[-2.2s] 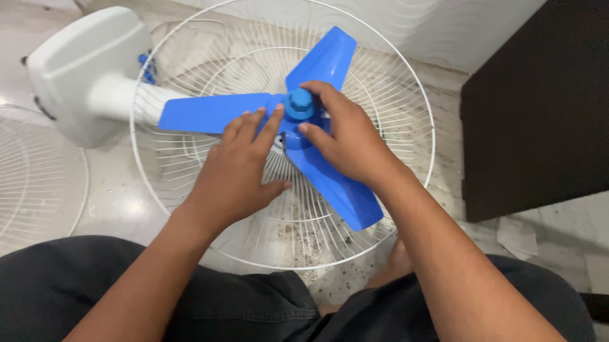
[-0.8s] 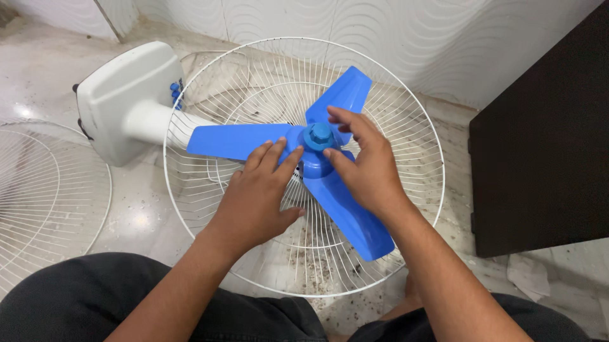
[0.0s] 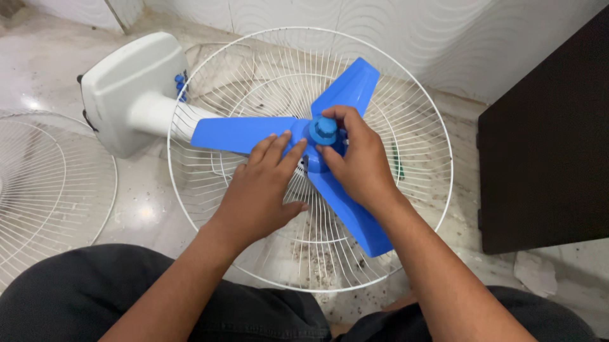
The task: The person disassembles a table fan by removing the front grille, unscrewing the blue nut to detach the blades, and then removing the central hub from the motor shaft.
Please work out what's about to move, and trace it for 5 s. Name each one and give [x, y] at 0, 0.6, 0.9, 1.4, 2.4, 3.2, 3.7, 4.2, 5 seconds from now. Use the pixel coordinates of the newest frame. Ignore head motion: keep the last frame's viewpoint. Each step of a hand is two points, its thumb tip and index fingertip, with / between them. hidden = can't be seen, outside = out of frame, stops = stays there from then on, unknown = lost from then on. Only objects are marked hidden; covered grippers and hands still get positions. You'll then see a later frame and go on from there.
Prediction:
left hand: [303, 210]/[302, 142] [303, 205]/[302, 139] [306, 197]/[302, 134] [309, 198]/[301, 127] [306, 209]/[302, 133] [307, 204]/[302, 132] [307, 204]/[302, 131] [307, 205]/[299, 134] [307, 206]/[299, 135]
right hand: [320, 147]/[327, 114] [318, 152]/[323, 108] [321, 148]/[325, 101] [325, 147]/[330, 103] [321, 157]/[338, 128] [321, 146]/[333, 126] [322, 152]/[329, 142] [309, 165]/[305, 124] [317, 150]/[337, 137]

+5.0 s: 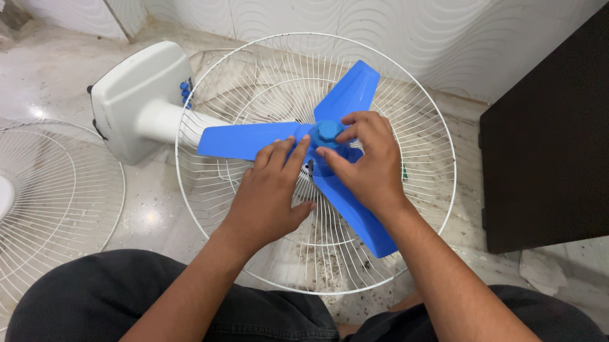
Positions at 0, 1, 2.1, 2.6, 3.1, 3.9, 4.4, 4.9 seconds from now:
blue blade cap nut: [328, 133] [322, 129] [319, 135] [541, 88] [518, 136] [456, 173] [455, 179] [455, 179]
left hand: [312, 209]/[304, 138] [312, 199]/[300, 138] [314, 134]/[316, 115] [508, 80]/[514, 69] [498, 118]/[502, 109] [435, 165]/[432, 162] [458, 113]/[479, 100] [308, 117]/[313, 99]
right hand: [321, 153]/[342, 140] [337, 138]/[338, 133] [338, 138]/[323, 119] [542, 81]/[517, 73] [516, 131]/[504, 132] [445, 176]/[449, 172] [494, 97]/[493, 96] [355, 145]/[359, 138]

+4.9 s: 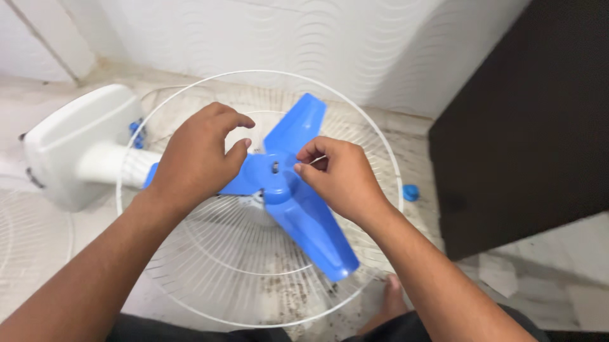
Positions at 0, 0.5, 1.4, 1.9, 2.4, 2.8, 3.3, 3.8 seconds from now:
left hand: [246, 145]/[250, 128] [254, 200]/[238, 156] [242, 205]/[236, 167] [241, 203]/[236, 165] [238, 203]/[232, 168] [235, 214]/[237, 168] [235, 209]/[232, 166] [216, 219]/[212, 167]
right hand: [297, 169]/[301, 162] [283, 186]/[284, 166] [270, 199]/[306, 141] [273, 188]/[299, 156] [272, 186]/[299, 152] [282, 181]/[296, 153] [296, 165]/[301, 146] [300, 165]/[301, 147]

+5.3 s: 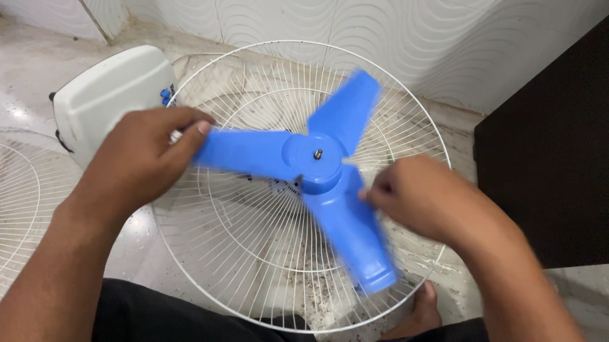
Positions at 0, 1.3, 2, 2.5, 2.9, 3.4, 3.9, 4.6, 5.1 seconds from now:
blue three-blade fan propeller: [317, 161] [321, 155] [311, 157] [308, 161] [311, 156] [313, 154] [324, 138] [452, 61] [510, 42]
left hand: [210, 125]/[216, 125] [180, 100]/[183, 86] [205, 120]/[208, 108] [234, 153]/[233, 133] [262, 189]/[257, 153] [275, 203]/[267, 144] [278, 200]/[268, 130] [415, 113]/[418, 16] [468, 74]/outside
right hand: [373, 202]/[384, 211] [309, 189]/[334, 126] [325, 190]/[334, 130] [324, 199]/[322, 153] [329, 197]/[322, 151] [348, 158]/[348, 136] [366, 144]/[367, 122] [527, 98]/[533, 101] [601, 96]/[597, 87]

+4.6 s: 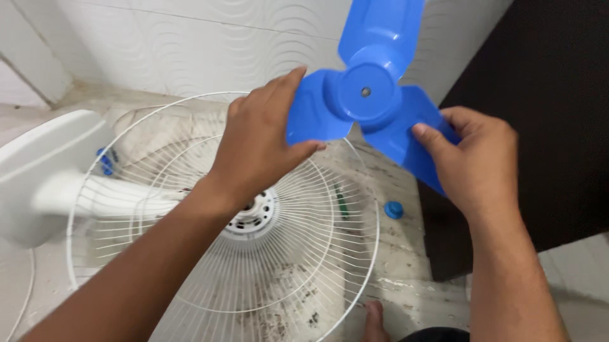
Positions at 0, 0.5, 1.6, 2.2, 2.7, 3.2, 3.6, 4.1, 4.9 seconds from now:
blue three-blade fan propeller: [365, 94] [417, 72] [413, 141] [415, 140] [393, 143] stops
white hub locking ring: [249, 206] [249, 206] [249, 206] [249, 206] [249, 206] [249, 206] [249, 206] [249, 206] [230, 194]
left hand: [323, 149]/[302, 69] [378, 105]/[395, 38] [419, 182]/[403, 158] [445, 169]/[438, 168] [190, 221]/[187, 190] [196, 243]/[190, 204] [210, 264]/[201, 208] [213, 249]/[203, 195] [221, 232]/[210, 188]
right hand: [414, 125]/[423, 126] [476, 116]/[473, 109] [430, 186]/[434, 180] [440, 161]/[455, 156] [375, 152]/[378, 144] [230, 257]/[253, 187] [226, 238]/[245, 184] [226, 224]/[245, 176] [220, 222]/[239, 175]

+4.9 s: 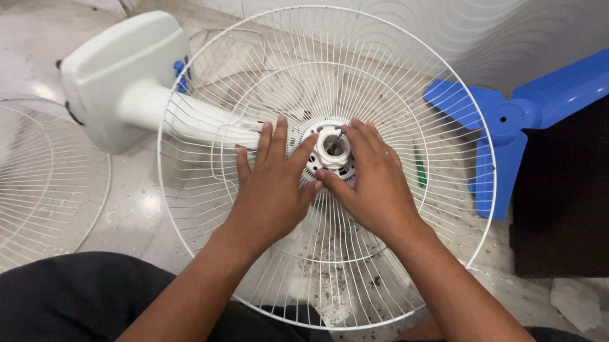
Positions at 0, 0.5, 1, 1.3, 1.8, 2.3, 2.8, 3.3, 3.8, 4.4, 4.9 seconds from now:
left hand: [321, 185]/[315, 136] [322, 188]/[313, 142] [322, 189]/[316, 140] [322, 190]/[313, 144] [320, 189]/[313, 152] [320, 190]/[317, 136] [320, 190]/[309, 137] [320, 188]/[312, 138] stops
right hand: [322, 174]/[348, 127] [333, 169]/[347, 129] [335, 170]/[347, 131] [335, 171]/[347, 130] [343, 168]/[346, 131] [325, 173]/[348, 133] [330, 178]/[357, 143] [326, 173]/[357, 177] [332, 172]/[338, 128] [326, 178]/[333, 129] [333, 174]/[334, 123]

